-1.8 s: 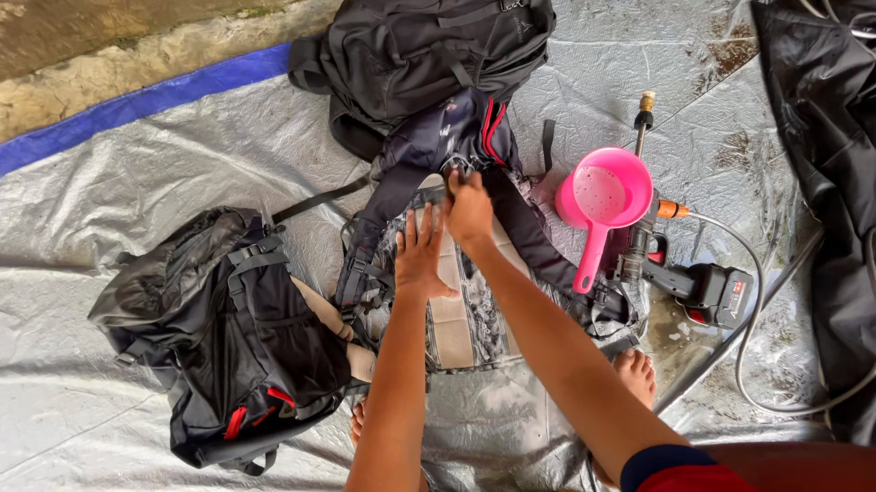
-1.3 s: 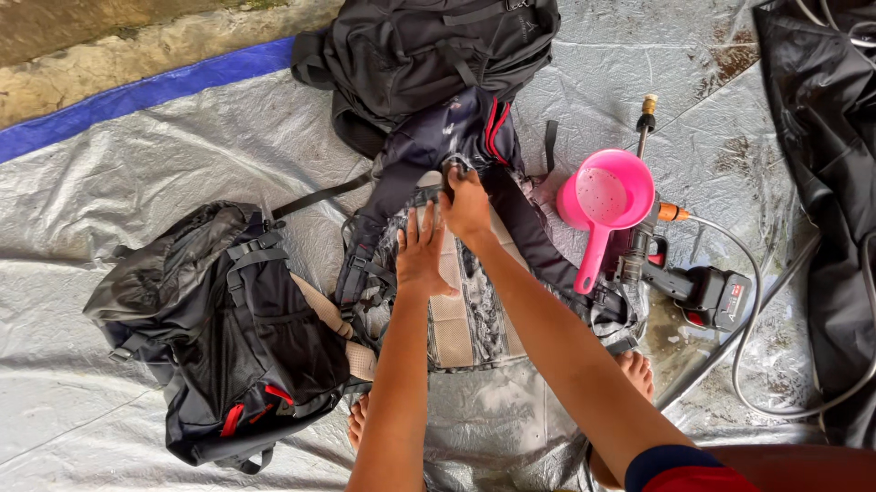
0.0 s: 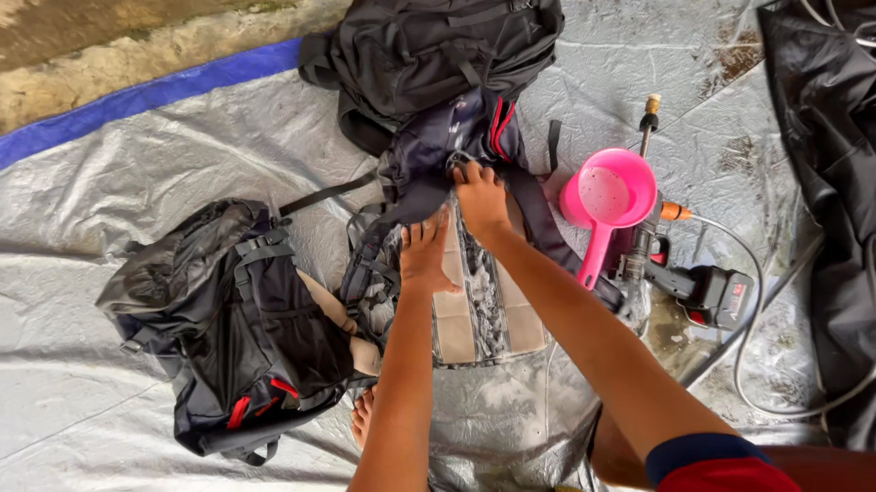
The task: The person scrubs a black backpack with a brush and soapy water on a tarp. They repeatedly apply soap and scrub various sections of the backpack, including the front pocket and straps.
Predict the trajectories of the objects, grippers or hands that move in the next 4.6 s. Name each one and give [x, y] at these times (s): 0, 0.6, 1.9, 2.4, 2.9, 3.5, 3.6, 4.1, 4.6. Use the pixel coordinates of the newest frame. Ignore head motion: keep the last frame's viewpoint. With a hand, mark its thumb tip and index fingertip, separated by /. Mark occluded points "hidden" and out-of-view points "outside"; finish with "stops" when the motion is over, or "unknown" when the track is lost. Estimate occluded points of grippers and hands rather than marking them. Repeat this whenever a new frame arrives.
small dark scrub brush: [461, 165] [487, 149] [476, 190] hidden hidden hidden hidden hidden hidden
left hand: [458, 291]/[446, 212] [460, 292]/[449, 211] [460, 295]/[445, 210] [459, 292]/[443, 209] [457, 299]/[444, 213] [455, 289]/[455, 251] [452, 286]/[455, 253] [465, 316]/[456, 277] [438, 333]/[455, 274]
right hand: [463, 188]/[455, 169] [490, 160]/[496, 145] [475, 214]/[470, 182] [477, 231]/[480, 196] [462, 239]/[465, 204] [469, 259]/[476, 220] [466, 259]/[473, 222] [471, 314]/[477, 276] [474, 341]/[473, 305]

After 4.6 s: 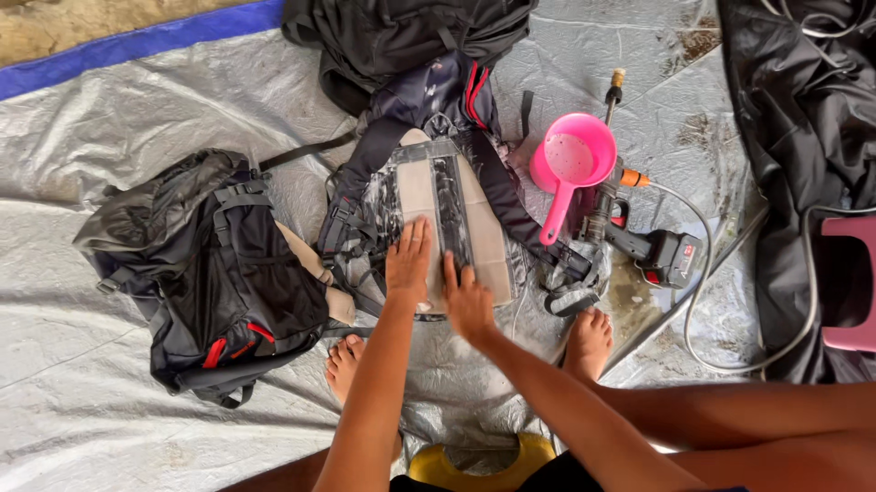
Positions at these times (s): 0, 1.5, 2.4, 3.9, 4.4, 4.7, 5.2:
black backpack with grey top and beige back padding: [435, 195] [434, 185] [438, 188] [445, 189] [453, 191] [444, 176] [450, 163]
left hand: [413, 280]/[430, 221] [418, 234]/[439, 203] [412, 275]/[435, 212] [415, 164]/[398, 130] [463, 222]/[443, 207] [490, 165]/[452, 173] [425, 153]/[411, 90]
right hand: [447, 288]/[447, 251] [452, 239]/[451, 202] [452, 274]/[462, 239] [471, 227]/[506, 179] [480, 235]/[529, 214] [473, 212]/[487, 197] [417, 220]/[430, 202]

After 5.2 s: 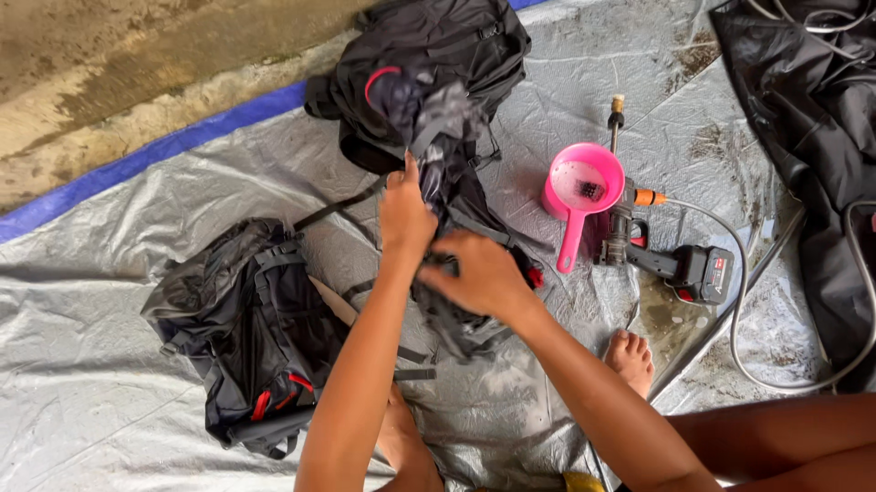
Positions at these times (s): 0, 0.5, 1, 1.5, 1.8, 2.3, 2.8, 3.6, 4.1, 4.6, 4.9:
black backpack with grey top and beige back padding: [449, 212] [438, 208] [445, 230] [455, 231] [459, 228] [463, 232] [466, 233] [461, 232] [469, 231] [475, 247] [477, 239]
left hand: [425, 206]/[405, 154] [477, 273]/[424, 227] [463, 248]/[410, 220] [463, 252]/[432, 229] [476, 253]/[427, 234] [463, 274]/[422, 236] [456, 284]/[439, 272] [414, 289]/[405, 254] [466, 296]/[447, 247] [457, 236]/[447, 236] [437, 191]/[419, 146]
right hand: [419, 272]/[431, 253] [468, 272]/[492, 241] [469, 237]/[502, 220] [486, 226]/[489, 243] [492, 242]/[498, 227] [502, 235]/[524, 229] [494, 251]/[508, 272] [522, 287]/[515, 249] [480, 276]/[496, 231] [473, 271]/[472, 226] [480, 256]/[476, 223]

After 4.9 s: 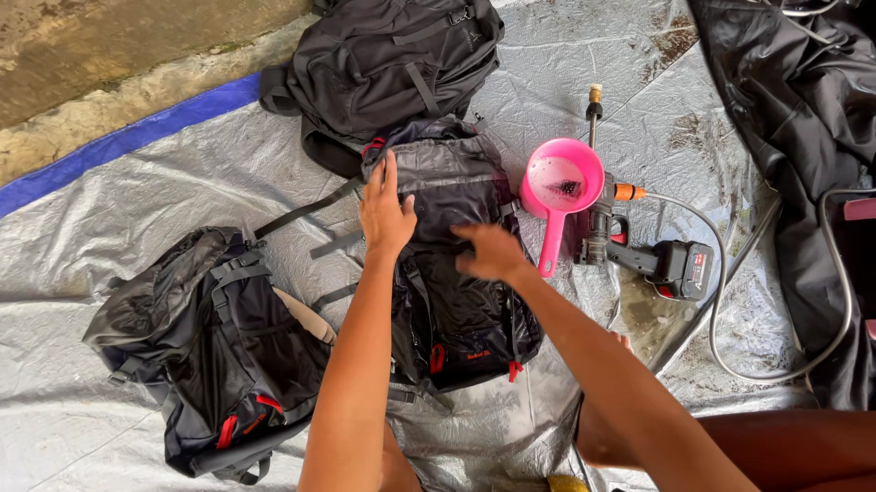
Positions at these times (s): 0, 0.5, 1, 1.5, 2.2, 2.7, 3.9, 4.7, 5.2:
black backpack with grey top and beige back padding: [453, 249] [450, 244] [446, 247] [441, 245] [437, 224] [440, 222] [442, 215] stops
small dark scrub brush: [568, 189] [560, 182] [552, 175] [458, 244] [473, 258] [480, 303] [471, 287] [426, 318] [426, 322]
left hand: [409, 199]/[387, 151] [427, 220]/[408, 189] [444, 290]/[408, 253] [433, 296]/[404, 243] [447, 302]/[429, 280] [417, 332]/[408, 320] [419, 312]/[433, 284] [410, 312]/[430, 278] [413, 321]/[433, 271]
right hand: [457, 265]/[452, 231] [547, 201]/[558, 186] [581, 178]/[589, 158] [463, 260]/[469, 238] [482, 272]/[477, 247] [494, 319]/[480, 300] [467, 298]/[472, 272] [427, 335]/[415, 318] [425, 342]/[412, 329]

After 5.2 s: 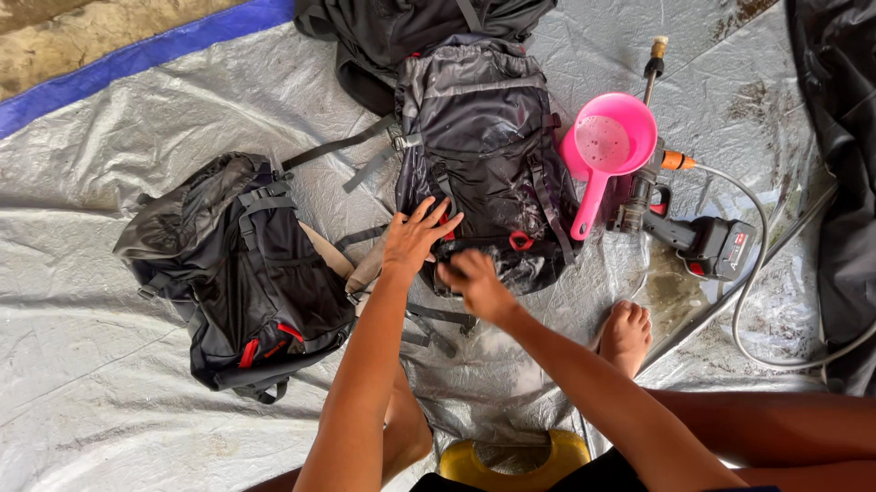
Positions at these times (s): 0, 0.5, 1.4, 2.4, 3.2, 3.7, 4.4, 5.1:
small dark scrub brush: [453, 268] [449, 270] [460, 242] [533, 240] hidden hidden hidden hidden
right hand: [449, 287]/[438, 273] [448, 286]/[435, 273] [461, 249]/[443, 243] [521, 241]/[520, 218] [521, 241]/[536, 218] [526, 236]/[531, 211] [520, 244]/[526, 217] [531, 238]/[544, 217]

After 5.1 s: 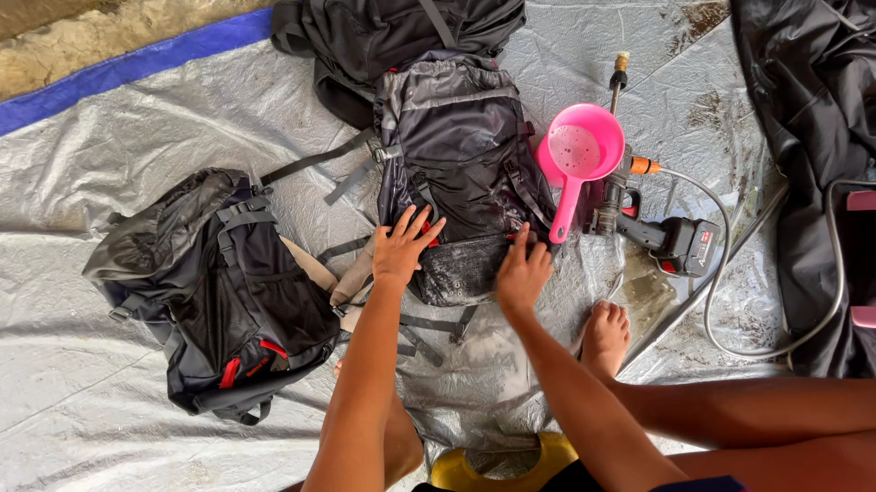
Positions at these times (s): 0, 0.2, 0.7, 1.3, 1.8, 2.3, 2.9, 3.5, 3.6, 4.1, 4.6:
right hand: [512, 246]/[524, 225] [437, 265]/[441, 242] [503, 247]/[520, 226] [509, 244]/[524, 222] [519, 251]/[530, 228] [461, 260]/[462, 238] [425, 286]/[417, 265] [433, 267]/[439, 244] [436, 244]/[444, 223] [433, 248]/[440, 225] [431, 253]/[435, 230]

